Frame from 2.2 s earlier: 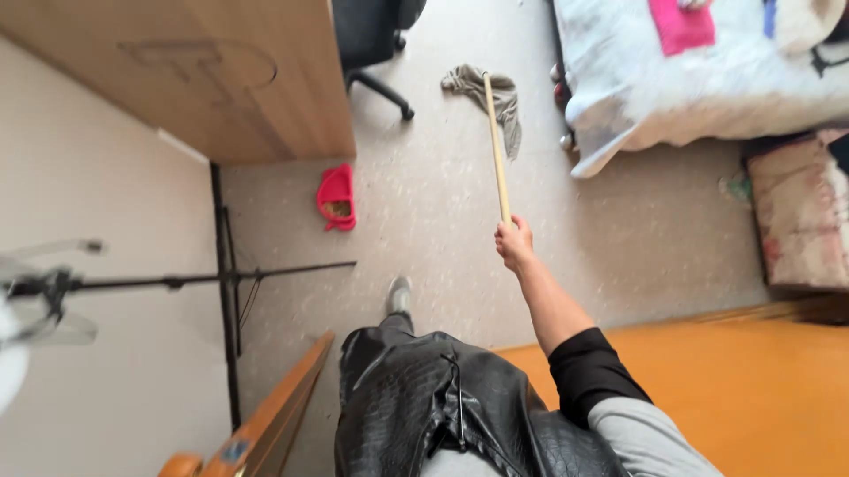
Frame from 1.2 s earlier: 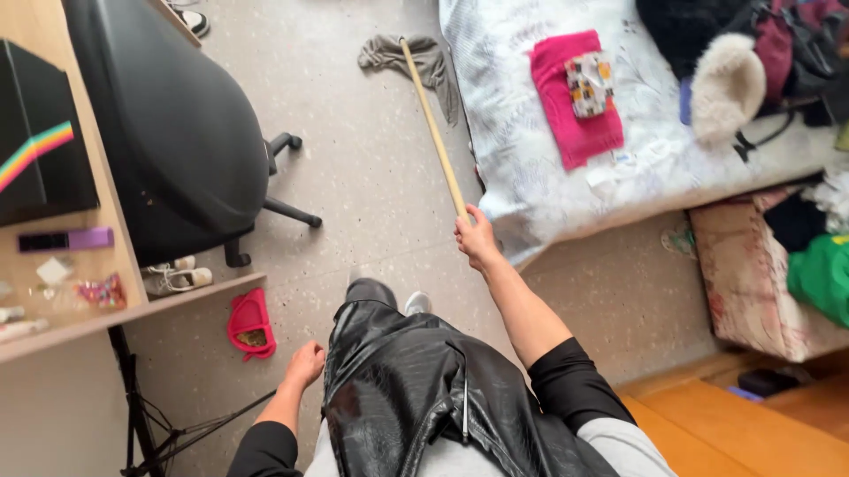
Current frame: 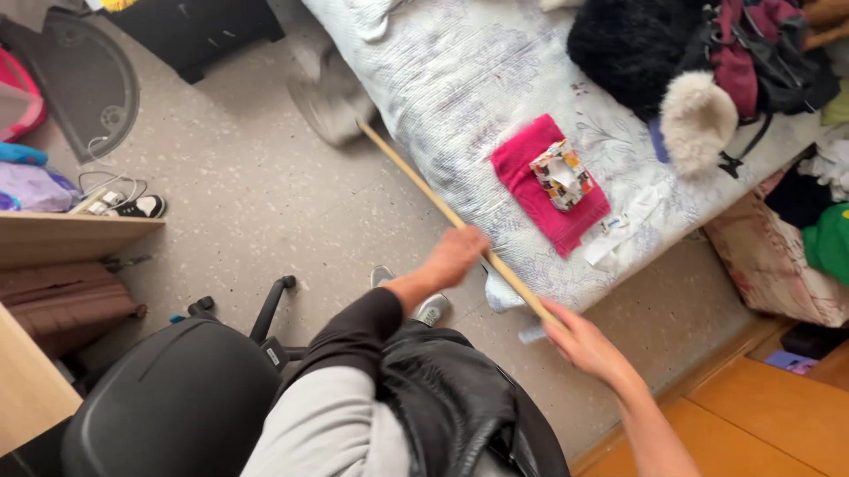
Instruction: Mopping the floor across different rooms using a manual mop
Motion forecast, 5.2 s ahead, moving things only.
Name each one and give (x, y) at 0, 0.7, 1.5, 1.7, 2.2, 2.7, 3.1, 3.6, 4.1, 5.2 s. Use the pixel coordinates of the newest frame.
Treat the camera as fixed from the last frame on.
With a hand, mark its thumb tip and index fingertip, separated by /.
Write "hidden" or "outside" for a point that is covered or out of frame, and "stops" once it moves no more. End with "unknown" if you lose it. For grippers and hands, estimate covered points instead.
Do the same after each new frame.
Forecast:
wooden-handled mop with grey cloth: (424, 189) (440, 252) (386, 184) (419, 234) (499, 324) (446, 263) (305, 182) (385, 247) (477, 259) (361, 168)
left hand: (473, 252)/(488, 242) (502, 335)/(499, 329) (435, 257)/(428, 252) (474, 322)/(464, 317) (567, 424)/(551, 423) (525, 336)/(521, 341) (371, 240)/(368, 237) (441, 322)/(443, 318) (573, 325)/(572, 323) (461, 176)/(463, 176)
right hand: (549, 324)/(538, 301) (616, 436)/(621, 428) (521, 323)/(522, 312) (590, 433)/(597, 432) outside (701, 450)/(712, 428) (449, 273)/(455, 263) (560, 400)/(576, 392) (783, 423)/(767, 441) (607, 132)/(607, 117)

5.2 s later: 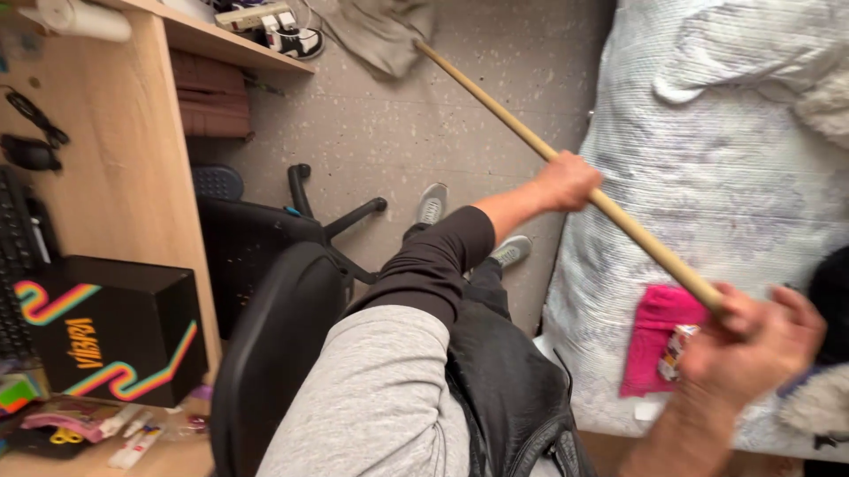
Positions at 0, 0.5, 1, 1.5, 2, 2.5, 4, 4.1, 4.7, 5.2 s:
wooden-handled mop with grey cloth: (511, 122) (684, 144) (557, 157) (440, 159) (653, 178) (593, 169) (532, 373) (525, 393) (507, 272) (489, 298)
left hand: (584, 191)/(585, 191) (818, 207)/(793, 205) (653, 198)/(654, 203) (510, 185)/(514, 185) (742, 194)/(720, 200) (681, 231)/(677, 228) (540, 459)/(530, 447) outside (554, 354)/(553, 348) (513, 357)/(513, 357)

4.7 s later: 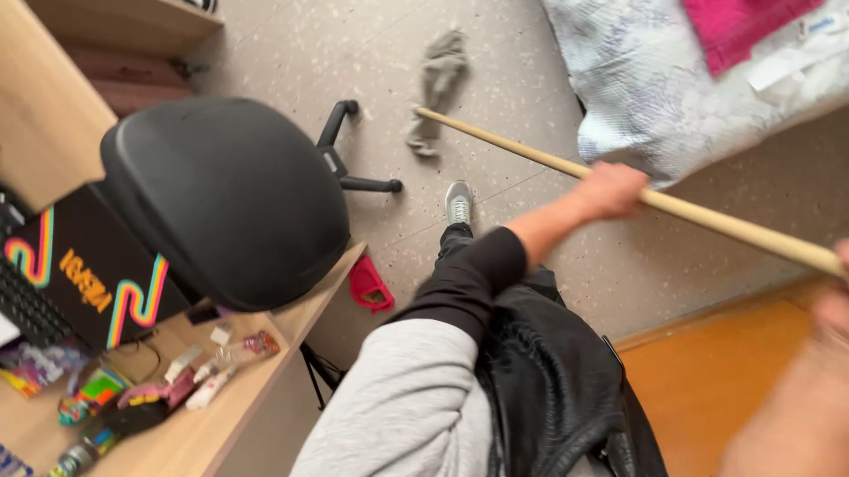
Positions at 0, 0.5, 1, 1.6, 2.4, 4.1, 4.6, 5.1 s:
wooden-handled mop with grey cloth: (537, 155) (521, 178) (569, 283) (433, 121) (584, 257) outside (841, 100) (595, 164)
left hand: (637, 203)/(633, 199) (594, 231)/(595, 234) (611, 377)/(602, 373) (461, 198)/(459, 191) (632, 315)/(616, 311) outside outside (706, 141)/(713, 140)

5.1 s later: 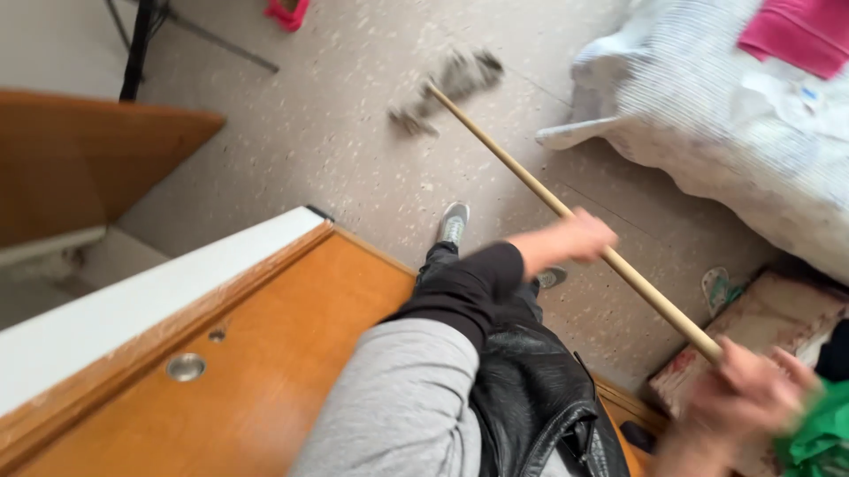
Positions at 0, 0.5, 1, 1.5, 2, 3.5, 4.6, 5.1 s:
wooden-handled mop with grey cloth: (531, 182) (438, 128) (580, 295) (579, 362) (482, 298) (348, 93) (416, 139) (273, 51)
left hand: (593, 249)/(595, 255) (494, 188)/(493, 185) (614, 379)/(592, 370) (513, 416)/(513, 411) (375, 301)/(375, 299) outside/(254, 2) (353, 66)/(357, 65) outside
right hand: (769, 368)/(785, 362) (610, 276)/(613, 259) outside outside (303, 455)/(312, 453) unknown

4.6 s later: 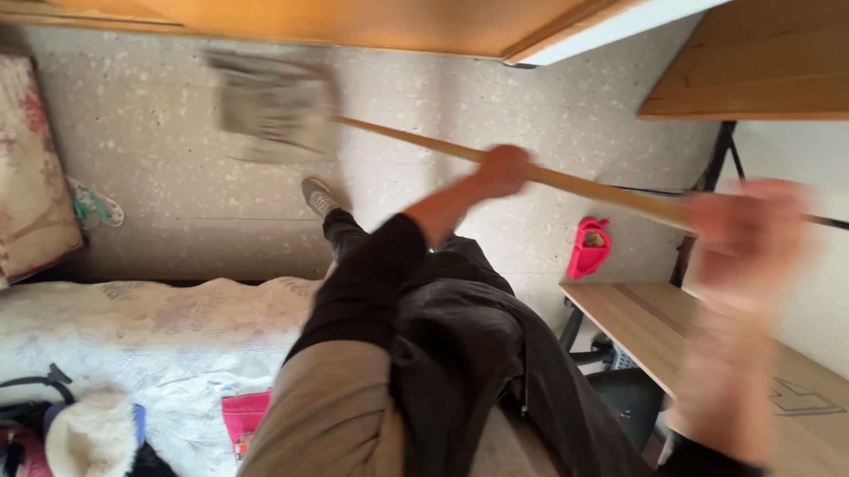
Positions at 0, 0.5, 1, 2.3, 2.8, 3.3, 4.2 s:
wooden-handled mop with grey cloth: (448, 147) (599, 155) (497, 146) (471, 161) (644, 135) (551, 128) (380, 129)
left hand: (525, 173)/(521, 175) (684, 202)/(680, 204) (602, 160)/(599, 163) (548, 171)/(543, 167) (744, 179)/(739, 180) (673, 128)/(666, 129) (378, 41)/(382, 49)

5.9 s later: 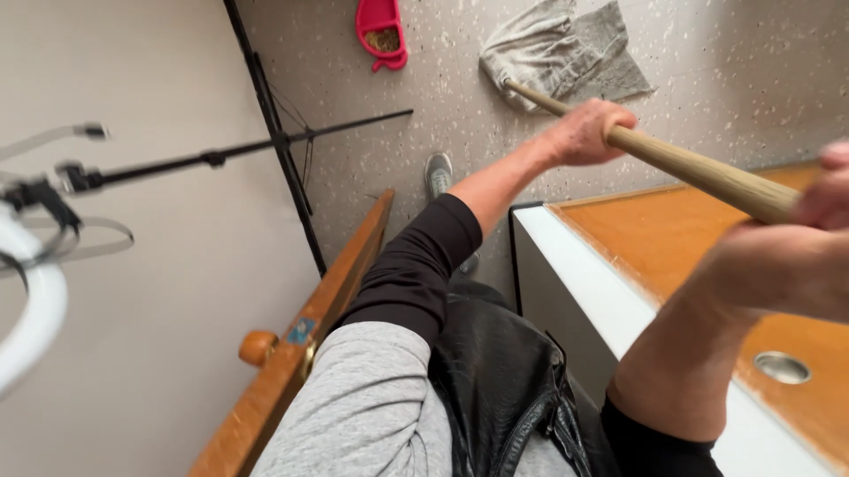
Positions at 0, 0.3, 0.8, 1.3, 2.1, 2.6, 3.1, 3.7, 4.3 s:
wooden-handled mop with grey cloth: (564, 110) (554, 115) (531, 180) (553, 177) (752, 117) (716, 174) (702, 176) (700, 101) (708, 315)
left hand: (631, 135)/(614, 148) (615, 128)/(604, 134) (591, 182)/(580, 183) (609, 187)/(595, 187) (730, 172)/(719, 165) (707, 235)/(702, 229) (698, 243)/(698, 239) (673, 156)/(666, 152) (677, 341)/(671, 341)
right hand: outside/(808, 224) (839, 237)/(749, 274) (818, 374)/(769, 326) (823, 362)/(841, 365) (814, 234)/(785, 226) (793, 326)/(775, 314) (789, 321)/(769, 318) (755, 233)/(744, 221) (757, 444)/(763, 448)

